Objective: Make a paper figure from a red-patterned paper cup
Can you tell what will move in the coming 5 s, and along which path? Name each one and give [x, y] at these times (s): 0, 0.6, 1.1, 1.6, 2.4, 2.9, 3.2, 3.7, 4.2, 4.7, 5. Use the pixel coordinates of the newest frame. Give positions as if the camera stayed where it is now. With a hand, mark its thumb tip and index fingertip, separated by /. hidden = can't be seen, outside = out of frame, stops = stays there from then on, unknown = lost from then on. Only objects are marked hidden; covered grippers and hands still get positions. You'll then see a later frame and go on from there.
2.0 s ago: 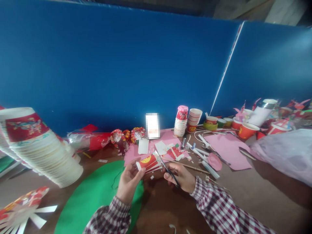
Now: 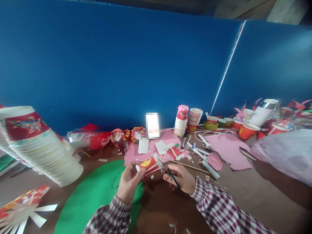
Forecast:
red-patterned paper cup piece: [149, 166] [147, 164] [143, 159] [136, 163] [138, 191] [132, 189] [125, 187] [127, 186] [125, 185] [126, 182] [128, 184]
black-handled scissors: [166, 171] [168, 165] [167, 168] [168, 169] [172, 177] [174, 182] [177, 181] [180, 174] [178, 172] [174, 170] [174, 172]
left hand: [145, 168]/[141, 163] [142, 166]/[139, 161] [137, 164]/[136, 160] [127, 172]/[140, 166] [133, 204]/[138, 198] [129, 203]/[126, 201] [123, 201]/[125, 197] [122, 201]/[125, 198] [120, 200]/[123, 197] [121, 198]/[126, 193] [122, 197]/[126, 193]
right hand: [163, 177]/[164, 176] [164, 172]/[165, 171] [165, 173]/[167, 164] [170, 175]/[172, 169] [174, 181]/[177, 170] [175, 188]/[174, 174] [179, 182]/[178, 178] [181, 177]/[179, 173] [178, 175]/[177, 173] stops

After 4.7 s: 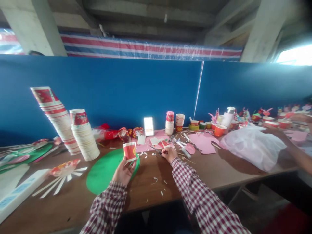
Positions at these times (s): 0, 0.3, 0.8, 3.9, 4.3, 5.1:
red-patterned paper cup piece: [130, 151] [131, 152] [131, 151] [145, 151] stops
left hand: [127, 159]/[129, 156] [127, 158]/[130, 156] [128, 158]/[130, 156] [145, 158]/[142, 157] stops
right hand: [162, 154]/[162, 154] [163, 154]/[163, 153] [164, 154]/[164, 154] [169, 146]/[168, 144] [159, 145]/[158, 145] [164, 156]/[163, 154]

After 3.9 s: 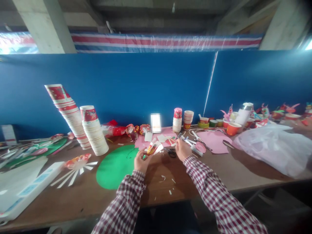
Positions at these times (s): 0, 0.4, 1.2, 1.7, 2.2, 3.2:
right hand: [177, 144]/[176, 142] [167, 143]/[166, 143] [171, 154]/[170, 152] [170, 148]/[168, 145] [169, 155]/[167, 148] [165, 154]/[163, 153]

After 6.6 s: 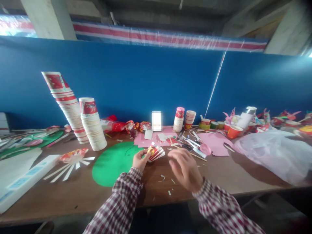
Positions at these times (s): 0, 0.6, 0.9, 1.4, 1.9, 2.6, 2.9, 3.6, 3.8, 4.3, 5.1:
red-patterned paper cup piece: [156, 153] [156, 150] [162, 148] [159, 150] [159, 149] [160, 152] [160, 152] [155, 153] [155, 156] [154, 152] [154, 157]
thin wooden stick: [178, 148] [178, 148] [178, 148] [178, 148] [178, 148] [178, 148] [181, 152] [170, 148] [168, 152] [168, 150] [165, 148]
left hand: [150, 152]/[150, 153] [151, 152]/[148, 154] [153, 153]/[151, 153] [159, 154]/[161, 150] [161, 151]/[157, 146] [156, 141]/[155, 141] [164, 142]/[161, 142] [153, 148]/[153, 148] [154, 150]/[153, 151] [150, 150]/[148, 150] [150, 143]/[147, 141]
right hand: [172, 161]/[169, 155] [183, 149]/[181, 150] [181, 149]/[179, 149] [179, 148]/[178, 149] [179, 149]/[177, 149] [180, 149]/[177, 148] [180, 150]/[177, 149] [166, 148]/[164, 146] [162, 150]/[158, 147] [166, 150]/[163, 146] [161, 148]/[161, 150]

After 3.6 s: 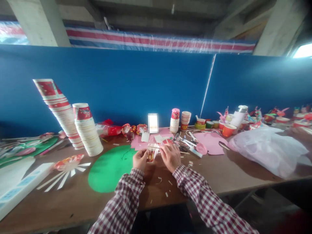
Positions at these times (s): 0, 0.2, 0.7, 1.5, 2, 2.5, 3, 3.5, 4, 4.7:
red-patterned paper cup piece: [152, 155] [152, 158] [151, 154] [151, 159] [156, 167] [155, 167] [150, 169] [152, 172] [152, 175] [152, 176]
left hand: [150, 150]/[150, 151] [151, 152]/[151, 153] [146, 152]/[145, 152] [147, 146]/[143, 143] [153, 151]/[153, 149] [158, 147]/[157, 146] [150, 147]/[147, 145] [152, 151]/[149, 149] [153, 153]/[152, 151] [153, 153]/[153, 153]
right hand: [162, 150]/[161, 147] [159, 152]/[155, 148] [162, 151]/[159, 148] [157, 150]/[158, 151] [160, 148]/[160, 149] [158, 148]/[160, 151] [161, 144]/[158, 140] [158, 149]/[155, 146] [158, 150]/[154, 148] [156, 152]/[152, 148]

